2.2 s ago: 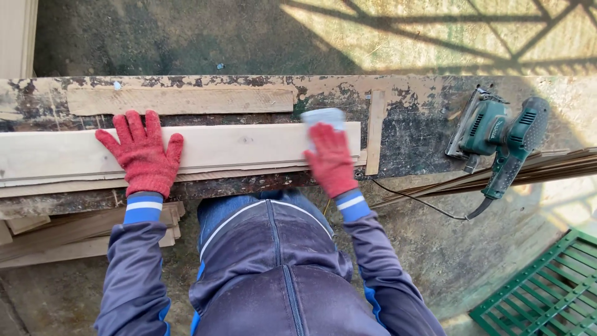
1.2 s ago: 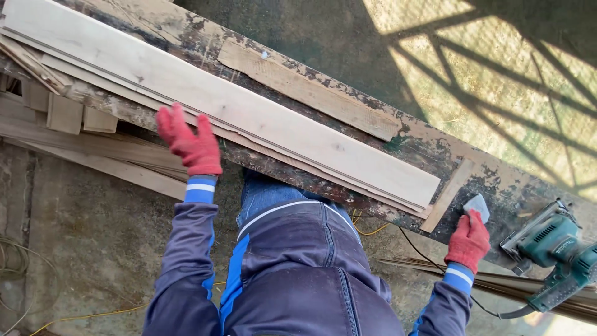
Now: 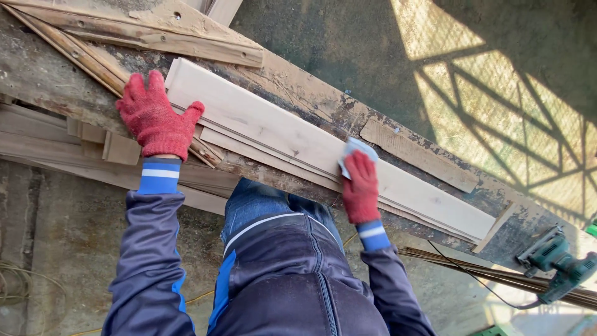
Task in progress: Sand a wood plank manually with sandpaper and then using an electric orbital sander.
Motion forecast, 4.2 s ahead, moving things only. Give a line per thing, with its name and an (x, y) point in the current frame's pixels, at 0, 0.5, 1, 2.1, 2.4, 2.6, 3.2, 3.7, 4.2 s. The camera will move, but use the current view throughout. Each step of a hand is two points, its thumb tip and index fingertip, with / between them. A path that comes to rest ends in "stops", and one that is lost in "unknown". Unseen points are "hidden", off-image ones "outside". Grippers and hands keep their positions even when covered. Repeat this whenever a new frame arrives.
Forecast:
long pale grooved wood plank: (312, 149) (316, 150) (319, 149) (304, 144) (305, 146) (304, 148) (288, 134) (280, 130) (259, 124)
folded light blue sandpaper: (358, 154) (265, 112) (285, 105) (322, 149) (326, 138) (306, 119) (283, 108) (284, 105) (240, 82)
left hand: (201, 104)/(158, 76) (199, 104)/(162, 75) (199, 104)/(163, 71) (184, 99)/(164, 76) (206, 89)/(176, 55) (204, 68)/(181, 51) (184, 60)/(178, 43) (178, 60)/(171, 42) (172, 61)/(162, 41)
right hand: (338, 174)/(342, 157) (255, 144)/(255, 117) (265, 135)/(270, 112) (314, 163)/(327, 152) (312, 148)/(334, 117) (302, 123)/(307, 121) (277, 110)/(283, 109) (273, 106)/(280, 106) (231, 87)/(241, 89)

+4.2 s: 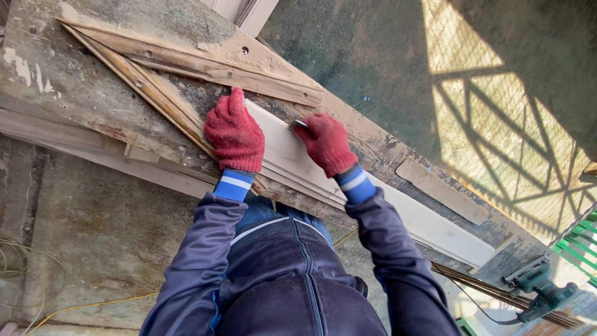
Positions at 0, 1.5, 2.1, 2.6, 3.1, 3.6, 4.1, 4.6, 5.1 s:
long pale grooved wood plank: (317, 173) (374, 202) (375, 215) (388, 216) (397, 224) (376, 223) (371, 229) (358, 227) (415, 248)
folded light blue sandpaper: (299, 124) (396, 226) (253, 195) (285, 206) (411, 250) (443, 240) (415, 247) (383, 237) (360, 231)
left hand: (242, 105)/(238, 88) (268, 122)/(258, 115) (281, 128)/(269, 124) (288, 134)/(277, 123) (286, 142)/(269, 140) (257, 160)/(228, 164) (266, 174)/(241, 172) (273, 176)/(249, 172) (266, 172)/(258, 163)
right hand: (291, 129)/(298, 130) (385, 225)/(389, 223) (273, 198)/(270, 197) (300, 208)/(293, 206) (405, 247)/(406, 246) (438, 245)/(441, 238) (415, 249)/(417, 243) (381, 237)/(383, 236) (361, 231)/(363, 231)

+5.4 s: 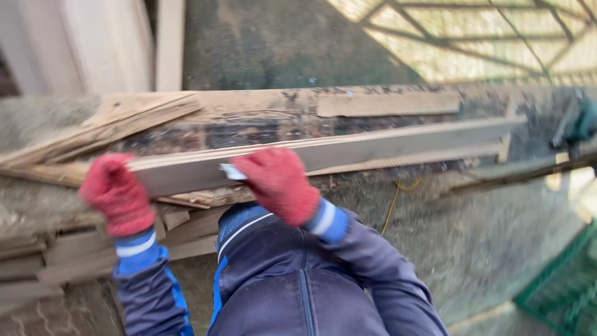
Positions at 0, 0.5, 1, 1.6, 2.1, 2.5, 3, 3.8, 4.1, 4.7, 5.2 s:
long pale grooved wood plank: (322, 154) (323, 148) (349, 148) (348, 149) (337, 153) (337, 151) (345, 153) (348, 150) (350, 151) (356, 150) (360, 148)
folded light blue sandpaper: (233, 172) (416, 149) (406, 144) (417, 134) (394, 126) hidden hidden hidden hidden hidden hidden
left hand: (117, 158)/(131, 160) (126, 139)/(129, 170) (308, 162)/(279, 120) (330, 149)/(306, 143) (323, 136)/(301, 144) (320, 133)/(299, 143) (317, 131)/(297, 142) (305, 129)/(289, 144) (300, 129)/(285, 146) (301, 127)/(288, 146) (301, 128)/(291, 145)
right hand: (248, 180)/(239, 161) (404, 147)/(432, 133) (390, 144)/(415, 130) (408, 139)/(411, 125) (394, 124)/(394, 125) (366, 133)/(363, 136) (415, 123)/(410, 126) (446, 115)/(441, 118) (455, 114)/(448, 117) (495, 107)/(492, 104) (512, 108)/(510, 105)

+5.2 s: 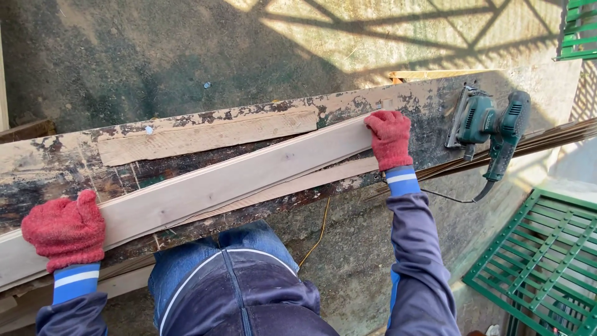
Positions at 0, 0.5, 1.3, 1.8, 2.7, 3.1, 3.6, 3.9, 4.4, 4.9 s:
long pale grooved wood plank: (201, 189) (199, 192) (199, 195) (201, 194) (156, 207) (140, 215) (122, 218) (121, 218) (117, 218) (147, 205)
folded light blue sandpaper: hidden hidden hidden hidden (329, 135) (226, 200) (148, 230) (144, 233) (140, 231) (182, 213)
left hand: (82, 187)/(74, 210) (80, 187)/(73, 213) (83, 190)/(71, 214) (88, 190)/(76, 215) (59, 198)/(49, 203) (52, 214)/(19, 197) (47, 218)/(29, 196) (44, 218)/(30, 196) (47, 218)/(33, 195) (89, 199)/(74, 186)
right hand: (371, 123)/(367, 120) (323, 128)/(318, 130) (388, 115)/(384, 111) (371, 116)/(364, 112) (312, 144)/(330, 133) (224, 200)/(227, 189) (160, 229)/(147, 227) (160, 229)/(151, 227) (148, 231)/(147, 225) (191, 217)/(192, 211)

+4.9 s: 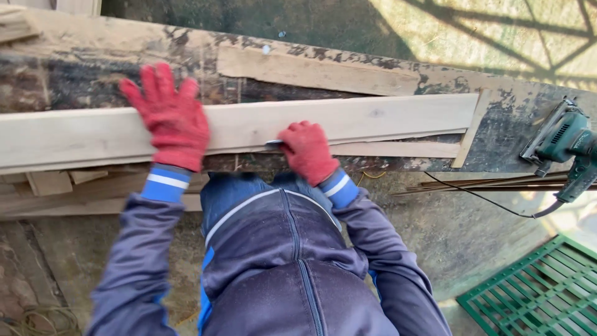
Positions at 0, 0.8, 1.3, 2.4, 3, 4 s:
long pale grooved wood plank: (247, 125) (292, 128) (302, 129) (307, 127) (301, 128) (228, 136)
folded light blue sandpaper: (274, 143) (353, 141) (381, 140) (500, 124) (481, 113) (400, 116)
left hand: (204, 103)/(192, 87) (243, 105)/(235, 106) (236, 106)/(232, 109) (235, 103)/(229, 106) (237, 106)/(230, 110) (156, 109)/(127, 88)
right hand: (281, 149)/(284, 143) (360, 141)/(362, 138) (394, 141)/(391, 134) (503, 125)/(505, 126) (465, 123)/(479, 105) (379, 128)/(395, 108)

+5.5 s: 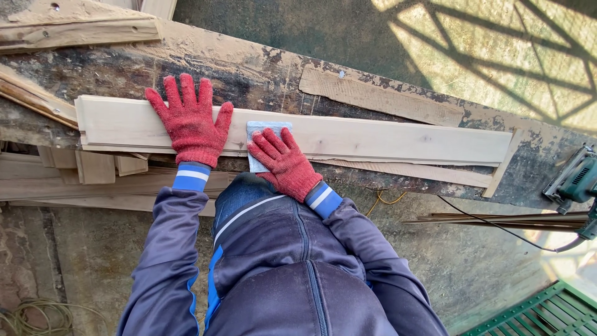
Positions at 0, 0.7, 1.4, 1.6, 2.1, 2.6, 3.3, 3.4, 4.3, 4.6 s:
long pale grooved wood plank: (298, 134) (305, 136) (306, 135) (334, 138) (351, 140) (358, 142) (362, 142) stops
folded light blue sandpaper: (266, 138) (275, 140) (430, 146) (459, 143) (485, 133) (428, 137) (510, 152) (478, 149) (462, 159) (498, 158)
left hand: (230, 104)/(205, 82) (230, 104)/(203, 82) (250, 98)/(236, 74) (332, 120)/(325, 92) (353, 127)/(337, 103) stops
right hand: (254, 177)/(248, 144) (264, 179)/(258, 147) (407, 164)/(417, 143) (431, 151)/(444, 135) (457, 145)/(472, 127) (410, 158)/(419, 135) (483, 161)/(494, 146) (458, 163)/(468, 147) (445, 171)/(455, 155) (486, 162)/(489, 152)

